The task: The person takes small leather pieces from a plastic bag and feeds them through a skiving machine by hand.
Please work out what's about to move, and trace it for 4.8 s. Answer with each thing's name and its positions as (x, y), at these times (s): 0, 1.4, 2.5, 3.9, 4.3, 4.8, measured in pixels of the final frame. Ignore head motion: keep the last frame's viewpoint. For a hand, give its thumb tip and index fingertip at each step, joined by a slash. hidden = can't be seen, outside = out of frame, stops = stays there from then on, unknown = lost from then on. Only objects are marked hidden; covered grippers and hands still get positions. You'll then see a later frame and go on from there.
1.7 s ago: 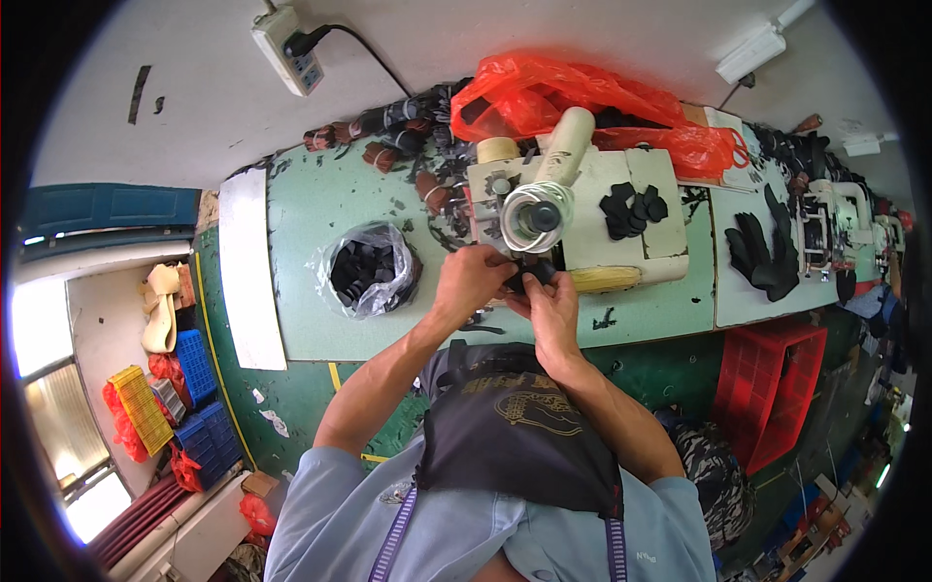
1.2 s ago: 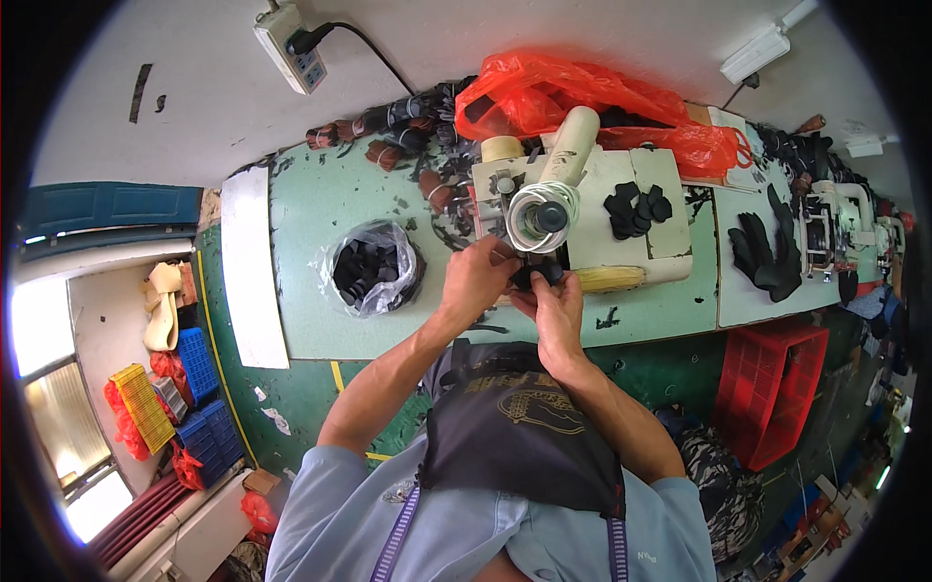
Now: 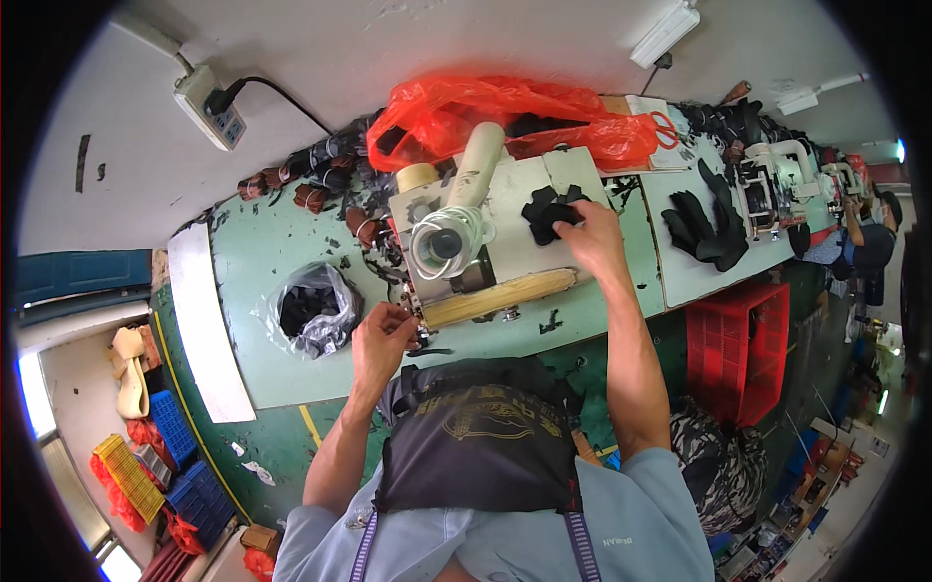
pile of black leather pieces: (552, 212) (571, 163) hidden hidden hidden hidden
bunch of keys on a ring: hidden hidden hidden (599, 378) (600, 400) (600, 420)
left hand: (414, 320)/(407, 317) (395, 335)/(390, 336) (381, 333)/(377, 335) (583, 367)/(575, 360) (579, 385)/(565, 381) (573, 394)/(578, 378)
right hand: (555, 225)/(569, 206) (561, 155)/(561, 145) (644, 189)/(644, 183) (625, 388)/(627, 381) (557, 399)/(573, 376) (623, 396)/(606, 405)

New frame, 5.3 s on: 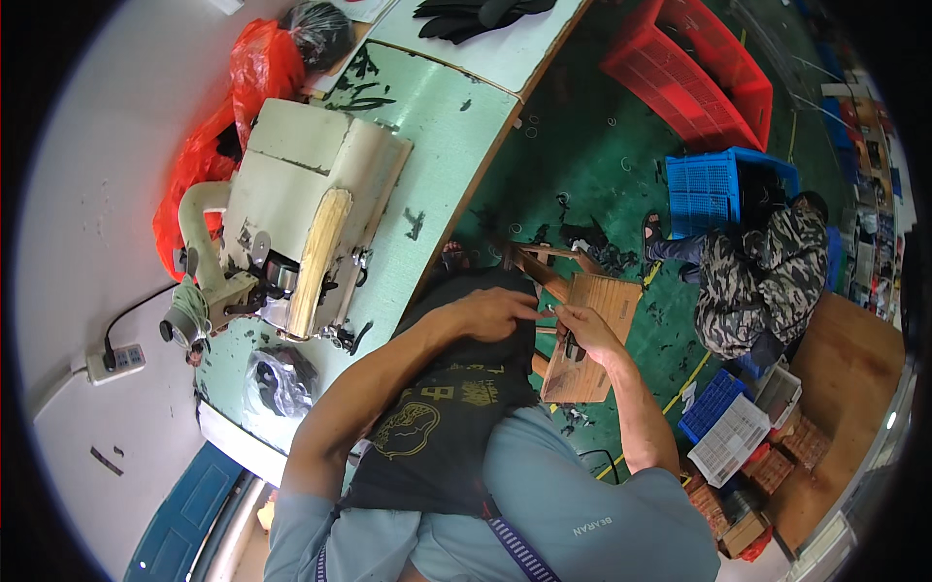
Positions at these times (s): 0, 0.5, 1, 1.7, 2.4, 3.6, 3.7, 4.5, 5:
bunch of keys on a ring: (568, 339) (555, 361) (545, 354) (525, 353) hidden hidden hidden (533, 331) (512, 316)
clear plastic bag of leather pieces: (280, 383) (280, 383) (280, 383) (280, 383) (280, 383) (292, 374) (295, 370) (280, 383) (280, 383)
left hand: (516, 325)/(536, 313) (517, 344)/(525, 340) (503, 353)/(466, 357) (484, 349)/(464, 350) (414, 332)/(406, 314) (293, 394)/(272, 383) (295, 392)/(274, 382) (471, 310)/(499, 292) (447, 340)/(458, 327)
right hand: (556, 306)/(549, 325) (551, 337)/(548, 351) (547, 337)/(545, 343) (529, 341)/(524, 343) (548, 308)/(553, 315) (569, 274)/(553, 258) (563, 272)/(544, 256) (520, 310)/(517, 303) (516, 297)/(514, 300)

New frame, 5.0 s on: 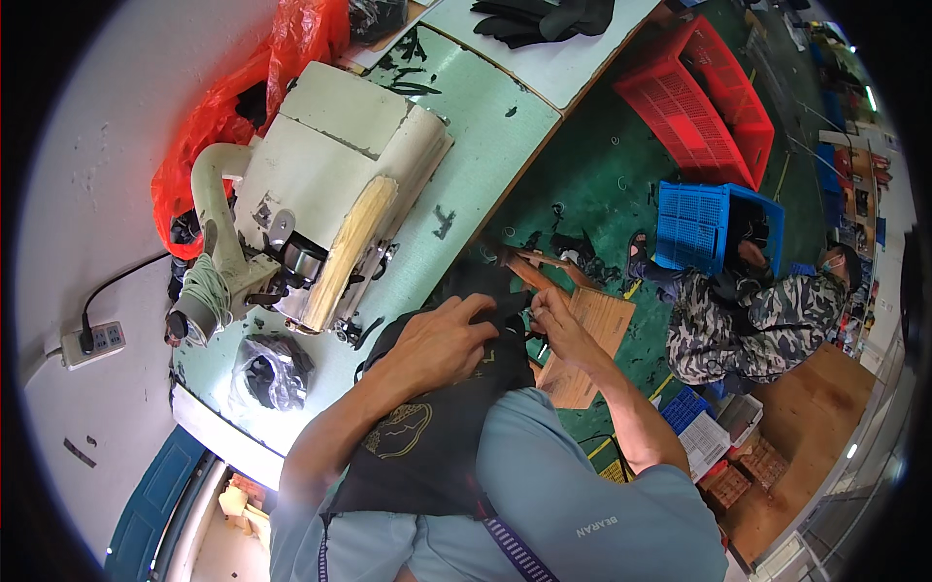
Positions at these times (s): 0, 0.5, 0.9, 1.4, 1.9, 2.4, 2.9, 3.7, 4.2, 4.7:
bunch of keys on a ring: (532, 326) (522, 326) (533, 307) hidden hidden hidden hidden hidden hidden hidden
left hand: (480, 348)/(492, 335) (475, 340)/(485, 332) (468, 332)/(481, 318) (274, 381)/(271, 377) (273, 358)/(267, 359) (270, 371)/(261, 362) (271, 365)/(263, 354) (268, 357)/(259, 343) (275, 366)/(274, 365) (284, 379)/(274, 367)
right hand: (538, 308)/(534, 311) (527, 316)/(527, 315) (545, 302)/(544, 292) (374, 331)/(368, 333) (297, 381)/(303, 376) (276, 352)/(275, 348) (274, 351)/(274, 346) (290, 335)/(284, 328) (276, 348)/(269, 344) (286, 354)/(280, 350)

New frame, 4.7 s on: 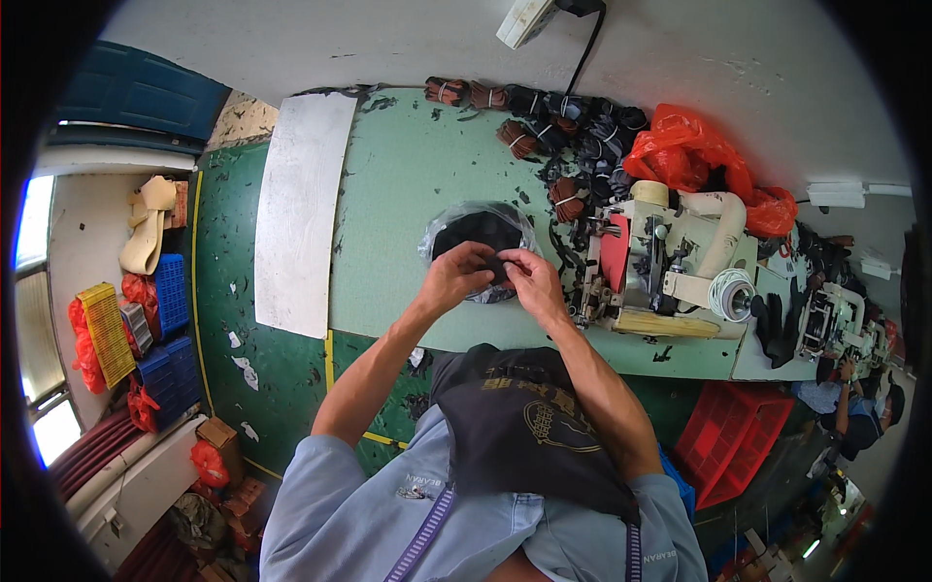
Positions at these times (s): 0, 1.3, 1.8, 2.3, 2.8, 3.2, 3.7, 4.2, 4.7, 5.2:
stack of small black leather pieces: (497, 268) (527, 295) (590, 334) (649, 352) (679, 347) (701, 318) (707, 304) stops
left hand: (491, 275)/(490, 255) (515, 290)/(518, 277) (578, 341)/(578, 330) (646, 330)/(644, 330) (669, 340)/(672, 328) (693, 324)/(712, 304) (691, 314)/(709, 287) (693, 306)/(708, 280) (697, 307)/(712, 285) (689, 304)/(708, 280)
right hand: (510, 264)/(504, 252) (535, 295)/(529, 294) (586, 341)/(580, 340) (645, 364)/(645, 362) (682, 351)/(686, 332) (691, 323)/(699, 305) (704, 318)/(725, 285) (714, 295)/(719, 276) (722, 288)/(724, 276) (714, 303)/(718, 285)

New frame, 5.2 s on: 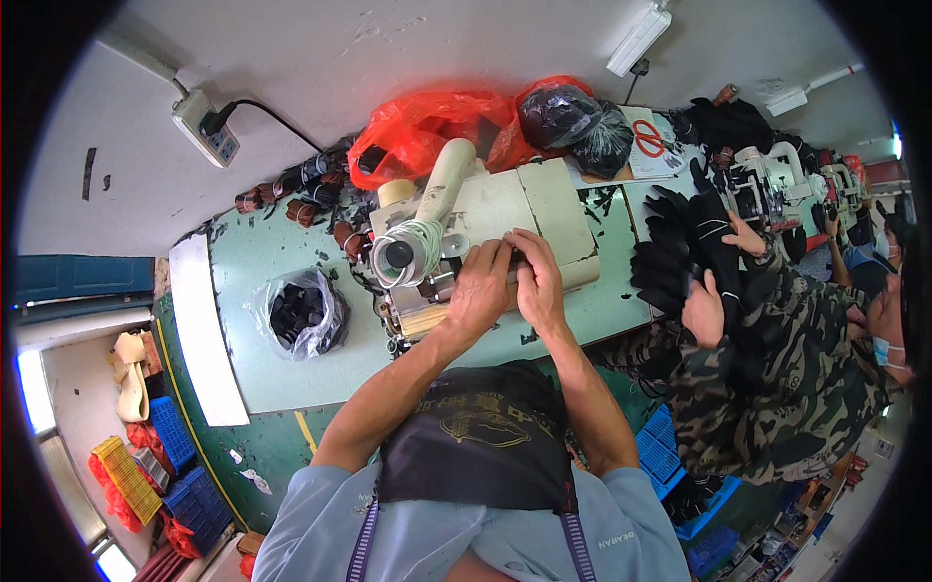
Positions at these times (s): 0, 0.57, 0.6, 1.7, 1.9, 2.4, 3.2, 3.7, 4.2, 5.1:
stack of small black leather pieces: (517, 258) (453, 320) (448, 321) (436, 306) (441, 303) (445, 301) (445, 301) (444, 301) (453, 314) (451, 302)
left hand: (503, 272)/(507, 236) (445, 318)/(442, 298) (440, 318)/(438, 300) (418, 298)/(415, 301) (421, 296)/(417, 297) (424, 299)/(420, 298) (421, 301)/(418, 301) (420, 300)/(418, 302) (387, 355)/(382, 353) (425, 301)/(423, 301)
right hand: (525, 256)/(517, 235) (458, 325)/(453, 318) (454, 323)/(448, 316) (434, 304)/(442, 313) (436, 304)/(444, 309) (440, 301)/(443, 296) (439, 303)/(449, 301) (440, 305)/(447, 299) (449, 315)/(457, 308) (446, 301)/(454, 299)

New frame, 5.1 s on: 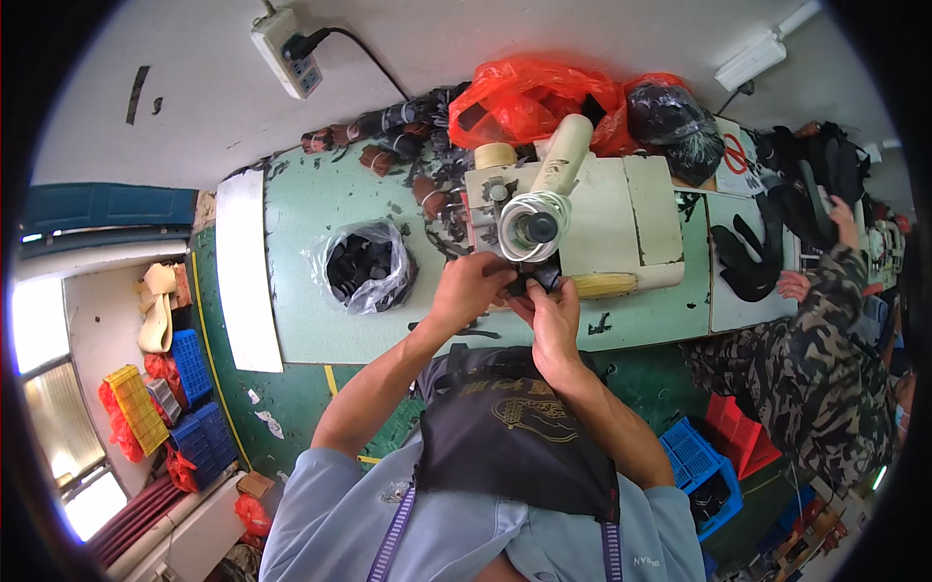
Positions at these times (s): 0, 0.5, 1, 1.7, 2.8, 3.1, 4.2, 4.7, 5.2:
stack of small black leather pieces: (534, 279) (537, 273) (620, 122) hidden hidden hidden hidden hidden hidden
stack of small black leather pieces: hidden hidden hidden hidden (377, 290) (392, 299) (410, 296) (409, 283) (376, 286)
left hand: (509, 273)/(504, 273) (504, 271)/(497, 266) (427, 287)/(419, 289) (387, 287)/(373, 262) (368, 285)/(376, 281) (364, 300)/(361, 296) (378, 315)/(380, 302) (371, 289)/(368, 278) (363, 286)/(368, 277)
right hand: (531, 278)/(538, 277) (533, 278)/(543, 276) (613, 132)/(623, 126) (673, 174)/(683, 156) (379, 283)/(376, 273) (396, 294)/(393, 286) (416, 294)/(412, 287) (407, 285)/(402, 277) (386, 277)/(385, 272)

